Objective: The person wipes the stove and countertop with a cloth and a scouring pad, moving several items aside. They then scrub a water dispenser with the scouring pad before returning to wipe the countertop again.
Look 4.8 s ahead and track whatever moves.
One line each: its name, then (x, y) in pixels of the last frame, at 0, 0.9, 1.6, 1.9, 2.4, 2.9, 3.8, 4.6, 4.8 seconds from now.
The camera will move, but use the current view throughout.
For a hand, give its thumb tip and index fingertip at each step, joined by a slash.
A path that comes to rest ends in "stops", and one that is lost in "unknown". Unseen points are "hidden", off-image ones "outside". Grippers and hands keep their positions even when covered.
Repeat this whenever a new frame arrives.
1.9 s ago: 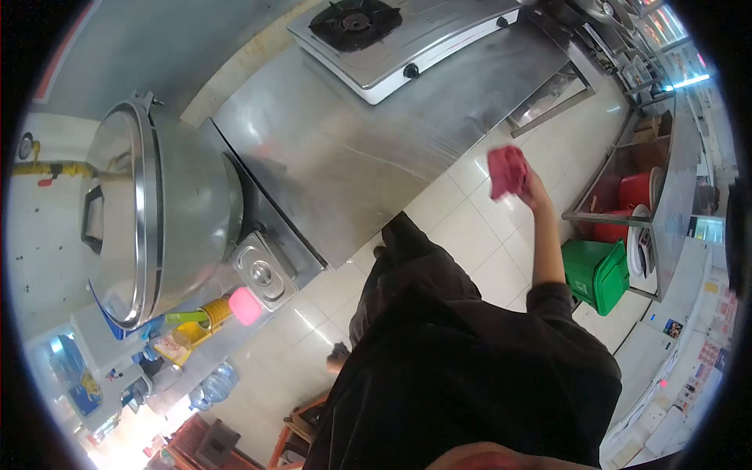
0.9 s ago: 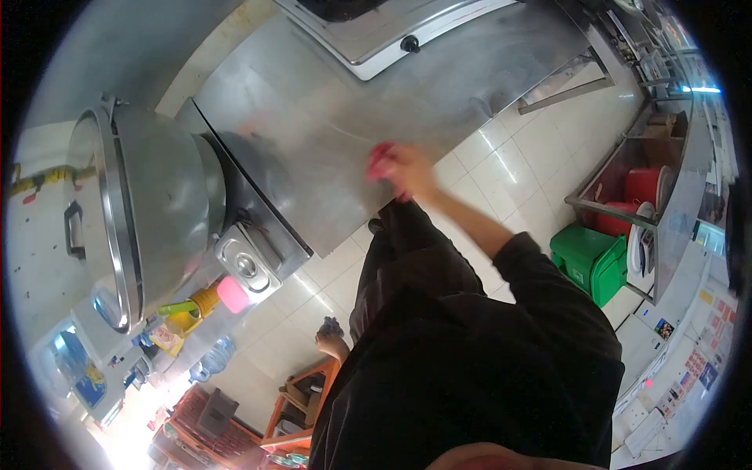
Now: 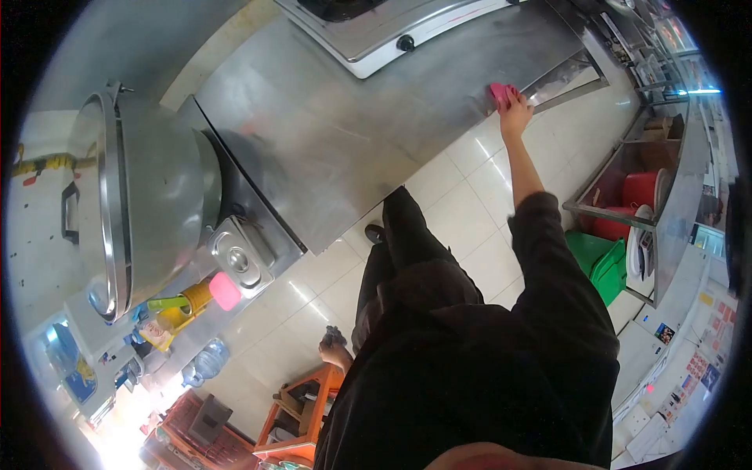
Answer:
pink cloth: (503, 95) (426, 105) (544, 43) (543, 43) (543, 44) (543, 42) (541, 42) (502, 42) (400, 131)
steel wool scouring pad: (333, 336) (394, 277) (518, 78) (517, 81) (515, 80) (514, 81) (499, 65) (350, 249) (358, 262)
left hand: (335, 336)/(331, 332) (395, 274)/(387, 273) (508, 77)/(503, 70) (503, 74)/(507, 71) (501, 76)/(510, 70) (501, 76)/(510, 74) (500, 82)/(499, 68) (353, 255)/(341, 251) (359, 266)/(351, 267)
right hand: (490, 98)/(498, 96) (445, 114)/(443, 108) (543, 47)/(543, 39) (543, 47)/(543, 38) (543, 48)/(543, 39) (543, 47)/(543, 38) (542, 47)/(542, 38) (499, 56)/(498, 49) (412, 135)/(406, 133)

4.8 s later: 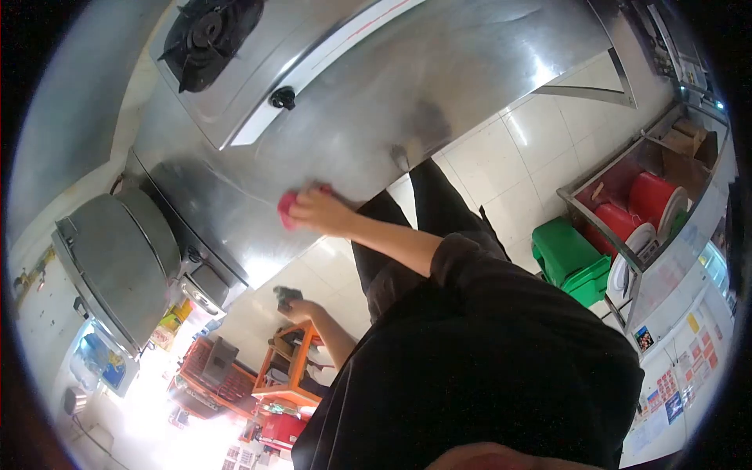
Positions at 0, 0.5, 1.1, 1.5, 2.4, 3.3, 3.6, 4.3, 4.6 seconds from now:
pink cloth: (294, 207) (385, 123) (487, 13) (255, 270) (252, 287) (125, 148) (143, 185) (182, 189) (212, 192)
steel wool scouring pad: (287, 297) (310, 309) (319, 321) (304, 319) (297, 317) (306, 330) stops
left hand: (286, 302)/(281, 301) (308, 310)/(305, 312) (316, 322)/(316, 322) (302, 322)/(301, 321) (297, 322)/(294, 320) (314, 333)/(313, 332) (312, 334)/(312, 332) (311, 335)/(311, 333) (305, 334)/(305, 332)
right hand: (307, 210)/(301, 207) (394, 141)/(398, 133) (476, 26)/(490, 14) (269, 271)/(258, 270) (266, 288)/(251, 295) (130, 148)/(125, 150) (149, 190)/(146, 189) (197, 191)/(185, 190) (219, 185)/(212, 184)

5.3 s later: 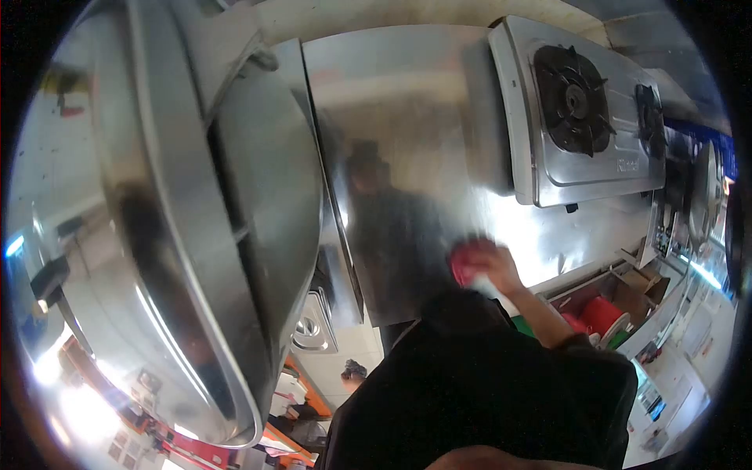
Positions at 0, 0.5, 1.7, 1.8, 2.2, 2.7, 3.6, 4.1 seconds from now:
pink cloth: (468, 262) (455, 73) (565, 261) (528, 270) (415, 331) (544, 273) (566, 271) (517, 340)
steel wool scouring pad: (354, 370) (352, 375) (319, 370) (319, 368) (311, 363) (309, 351) (503, 321) (553, 282)
left hand: (352, 370)/(350, 369) (353, 371)/(353, 370) (317, 374)/(311, 370) (316, 372)/(311, 367) (308, 366)/(303, 364) (306, 351)/(303, 347) (496, 325)/(505, 320) (543, 294)/(548, 289)
right hand: (485, 257)/(473, 254) (475, 79)/(466, 71) (555, 268)/(566, 260) (517, 279)/(530, 273) (420, 337)/(411, 341) (542, 272)/(551, 270) (562, 277)/(572, 272) (518, 340)/(523, 338)

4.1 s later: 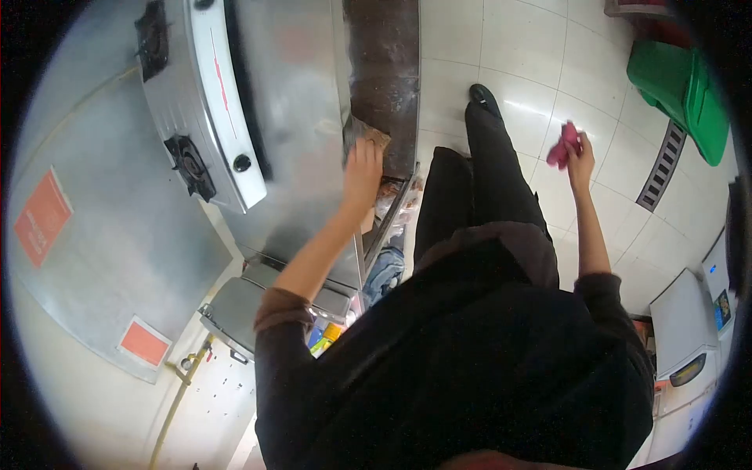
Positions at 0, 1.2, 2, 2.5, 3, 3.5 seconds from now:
pink cloth: (564, 146) (565, 150) (525, 161) (516, 202) (523, 206) (531, 195)
steel wool scouring pad: (356, 141) (362, 133) (354, 119) (357, 162) (347, 121) (352, 140)
left hand: (372, 158)/(373, 143) (368, 156)/(371, 145) (371, 143)/(366, 135) (367, 158)/(363, 158) (364, 138)/(361, 139) (368, 141)/(364, 142)
right hand: (566, 143)/(575, 130) (573, 146)/(577, 143) (533, 164)/(539, 161) (526, 205)/(532, 200) (533, 209)/(539, 205) (539, 198)/(546, 194)

